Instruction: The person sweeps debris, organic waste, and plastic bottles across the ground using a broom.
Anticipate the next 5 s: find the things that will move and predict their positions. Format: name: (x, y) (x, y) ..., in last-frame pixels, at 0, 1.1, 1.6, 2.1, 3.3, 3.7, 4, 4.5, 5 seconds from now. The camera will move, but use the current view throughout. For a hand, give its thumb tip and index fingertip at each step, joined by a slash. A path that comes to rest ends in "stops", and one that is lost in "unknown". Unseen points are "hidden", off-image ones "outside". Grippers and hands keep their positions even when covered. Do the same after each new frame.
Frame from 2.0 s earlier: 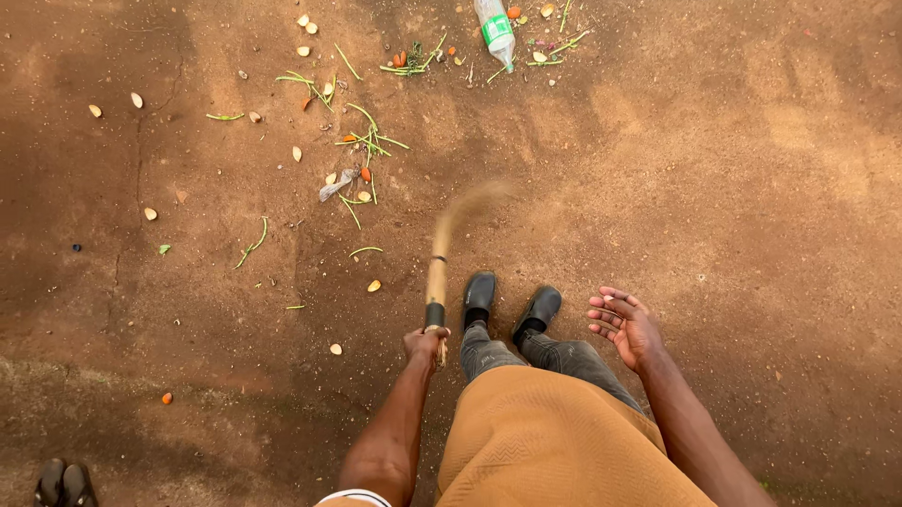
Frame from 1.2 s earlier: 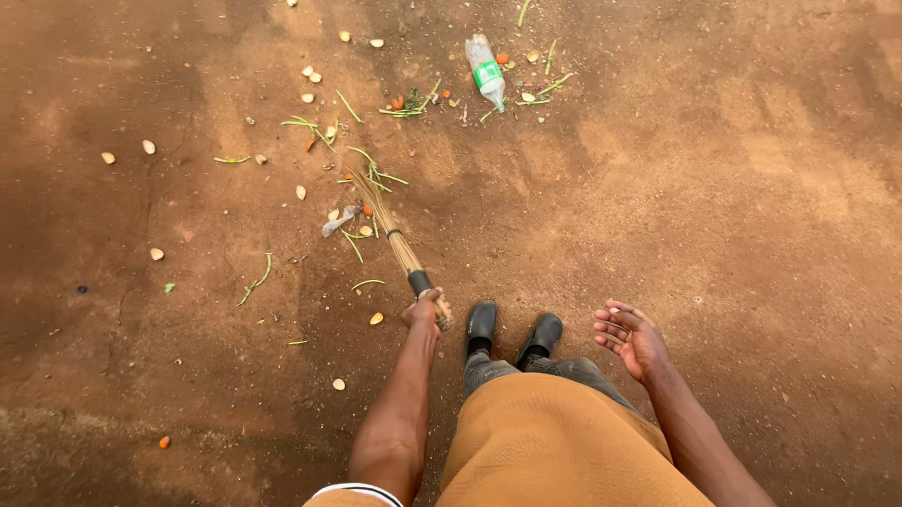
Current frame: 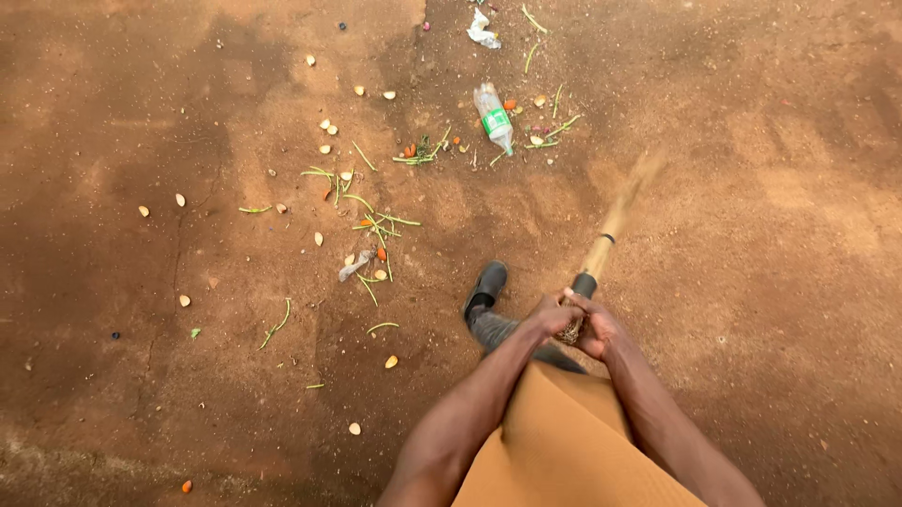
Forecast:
straw hand broom: (606, 238) (562, 187) (546, 155) (512, 140) (585, 149) (475, 124) (554, 145) (507, 145) (433, 187)
clear plastic bottle with green label: (495, 120) (495, 120) (495, 120) (481, 72) outside stops
left hand: (581, 308)/(579, 304) (473, 222)/(476, 226) (469, 218)/(472, 223) (459, 236)/(464, 244) (465, 227)/(470, 234) (455, 230)/(460, 235) (455, 226)/(460, 233) (451, 228)/(456, 233) (448, 235)/(454, 240)
right hand: (573, 297)/(569, 298) (544, 238)/(556, 245) (561, 253)/(577, 224) (550, 208)/(560, 188) (541, 207)/(566, 205) (532, 211)/(536, 181) (512, 204)/(542, 198) (527, 241)/(539, 223) (508, 259)/(511, 247)

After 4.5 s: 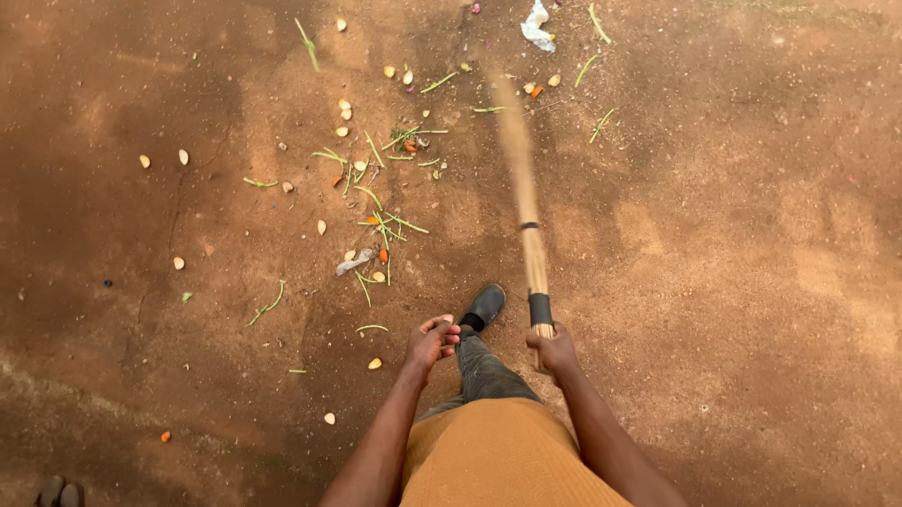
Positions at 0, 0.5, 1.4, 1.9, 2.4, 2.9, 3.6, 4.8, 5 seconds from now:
straw hand broom: (528, 225) (439, 257) (505, 247) (595, 237) (646, 213) (545, 185) (626, 144) (606, 85) (630, 133)
green vegetable stem: (584, 70) (584, 70) (584, 70) (584, 70) (584, 70) (584, 70) (584, 70) outside outside
left hand: (448, 319)/(452, 320) (444, 326)/(449, 328) (437, 328)/(441, 329) (434, 321)/(438, 324) (436, 289)/(440, 293) (464, 247)/(468, 250) (480, 154)/(483, 162) (483, 172)/(488, 176) (482, 173)/(487, 177)
right hand: (526, 343)/(544, 319) (502, 359)/(509, 339) (541, 375)/(556, 344) (585, 318)/(606, 295) (600, 306)/(634, 288) (592, 282)/(594, 244) (592, 208)/(610, 196) (597, 203)/(628, 175) (568, 185)/(586, 190)

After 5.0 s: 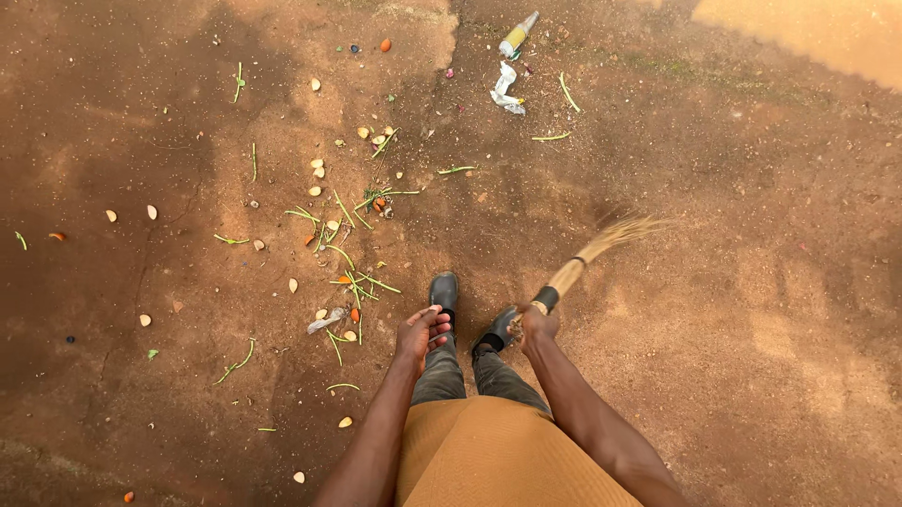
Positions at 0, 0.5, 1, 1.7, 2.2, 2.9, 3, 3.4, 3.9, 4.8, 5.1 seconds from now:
straw hand broom: (581, 259) (522, 229) (462, 272) (544, 250) (550, 228) (546, 198) (518, 187) (682, 171) (557, 171) (535, 170) (672, 163)
green vegetable stem: (551, 137) (551, 137) (551, 137) (551, 137) (551, 137) (531, 94) (529, 90) (515, 72) stops
left hand: (435, 310)/(440, 309) (434, 308)/(440, 308) (439, 308)/(444, 309) (443, 304)/(448, 305) (448, 277)/(452, 280) (447, 241)/(452, 243) (458, 237)/(462, 239) (494, 206)/(497, 211) (510, 202)/(513, 206) (491, 184)/(495, 189) (482, 189)/(487, 194)
right hand: (521, 308)/(540, 307) (524, 347)/(546, 308) (532, 371)/(534, 329) (540, 320)/(550, 317) (558, 349)/(579, 315) (568, 278)/(588, 256) (583, 274)/(583, 240) (640, 260)/(663, 245) (632, 255)/(627, 223) (626, 258)/(618, 216) (624, 240)/(656, 225)

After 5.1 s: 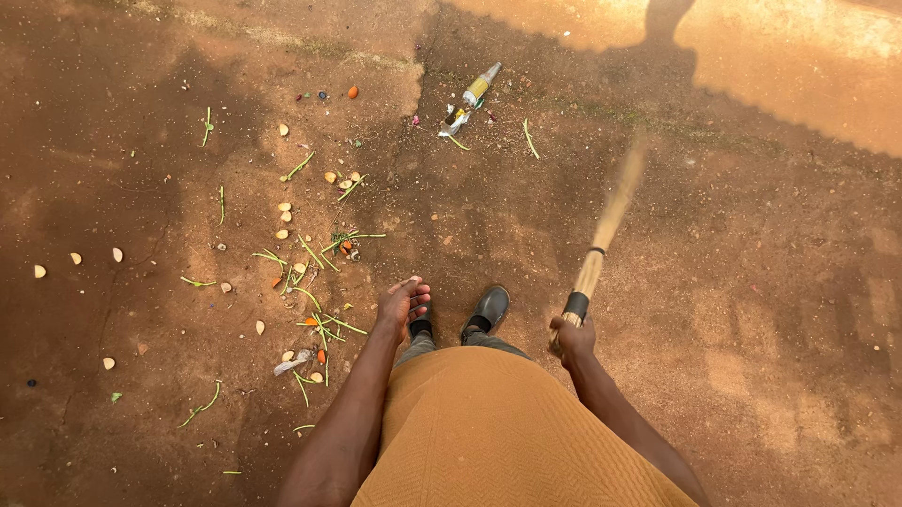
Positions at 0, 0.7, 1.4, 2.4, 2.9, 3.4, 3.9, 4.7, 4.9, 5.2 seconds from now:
straw hand broom: (596, 251) (596, 241) (553, 234) (692, 228) (605, 222) (695, 207) (762, 171) (817, 152) (818, 163) (725, 127)
crumpled white and yellow wrapper: (454, 120) (454, 120) (474, 108) (419, 108) stops
green vegetable stem: (530, 138) (530, 138) (506, 121) (479, 125) stops
green vegetable stem: (458, 142) (458, 142) (453, 150) (440, 142) stops
left hand: (415, 280)/(421, 282) (427, 283)/(431, 285) (433, 294)/(437, 296) (455, 280)/(459, 281) (509, 240)/(511, 243) (562, 175)/(561, 180) (592, 152)/(593, 159) (626, 174)/(624, 179) (630, 184)/(628, 189) (638, 183)/(636, 189)
right hand: (551, 323)/(584, 307) (575, 347)/(606, 322) (620, 351)/(626, 310) (657, 317)/(690, 304) (679, 331)/(680, 292) (672, 259)/(682, 263) (736, 270)/(767, 249) (804, 248)/(825, 225) (784, 218)/(798, 213) (814, 215)/(809, 180)

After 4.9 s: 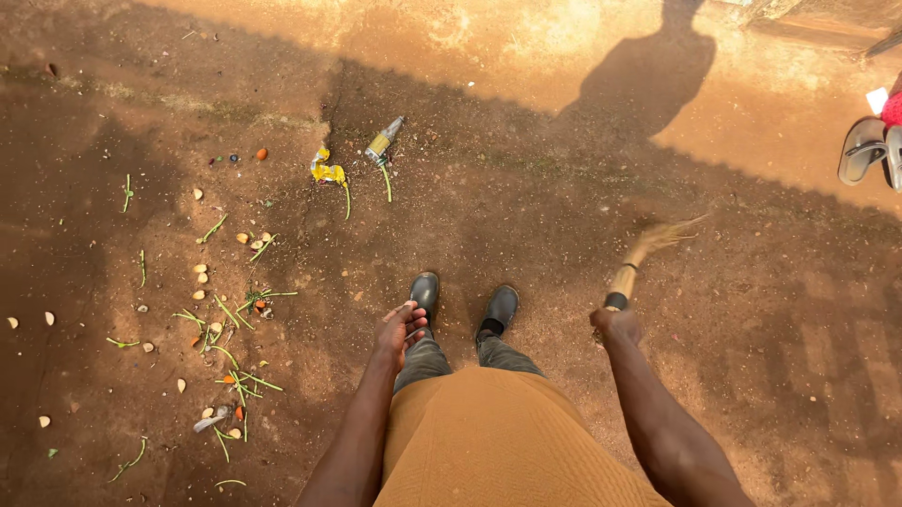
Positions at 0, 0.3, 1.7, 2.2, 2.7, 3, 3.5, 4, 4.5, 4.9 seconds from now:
straw hand broom: (630, 265) (530, 230) (529, 256) (651, 214) (560, 117) (634, 126) (601, 74) (545, 91) (655, 88) (555, 55)
left hand: (409, 304)/(415, 305) (416, 304)/(422, 305) (432, 291)/(439, 292) (443, 244)/(449, 247) (441, 139)/(448, 145) (463, 119)/(470, 126) (439, 49)/(452, 53) (465, 76)/(473, 85) (451, 77)/(459, 86) (459, 76)/(467, 83)
right hand: (594, 323)/(616, 314) (608, 328)/(610, 288) (600, 349)/(600, 311) (599, 255)/(615, 262) (608, 224)/(621, 194) (588, 169)/(596, 180) (612, 181)/(634, 148) (610, 182)/(620, 144) (615, 141)/(635, 144) (631, 146)/(629, 111)

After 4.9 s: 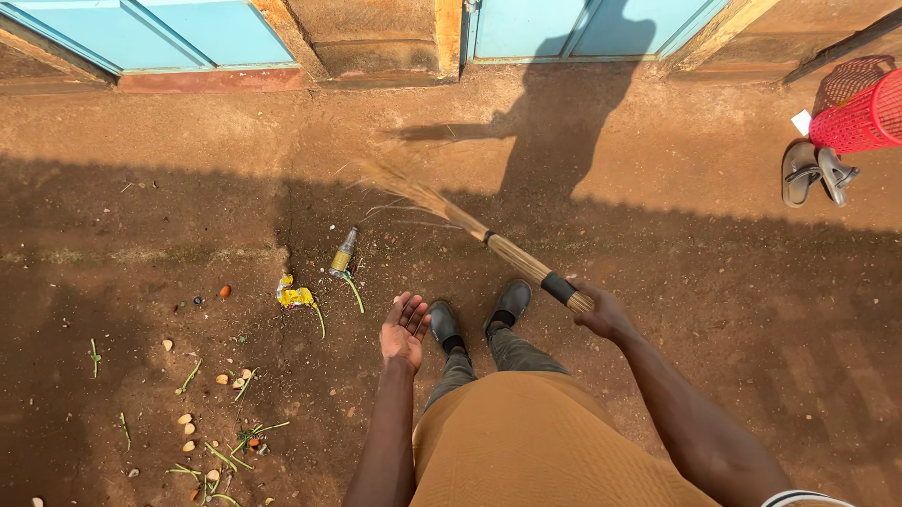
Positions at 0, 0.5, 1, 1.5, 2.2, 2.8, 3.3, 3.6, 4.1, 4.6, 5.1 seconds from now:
straw hand broom: (488, 237) (515, 216) (481, 182) (464, 162) (478, 162) (462, 162) (314, 201) (430, 170) (295, 225) (411, 304) (381, 326)
left hand: (396, 301)/(407, 295) (418, 302)/(427, 299) (552, 260)/(549, 271) (489, 222)/(486, 231) (482, 227)/(478, 231) (480, 245)/(473, 245) (404, 234)/(383, 253) (440, 247)/(436, 247) (378, 259)/(372, 262) (413, 360)/(411, 365) (381, 429)/(375, 410)
right hand: (578, 325)/(569, 283) (547, 290)/(553, 263) (546, 287)/(544, 282) (568, 240)/(569, 237) (560, 220)/(556, 220) (539, 234)/(536, 235) (532, 248)/(531, 248) (511, 267)/(511, 268) (505, 296)/(505, 292) (488, 405)/(486, 397) (482, 455)/(482, 447)

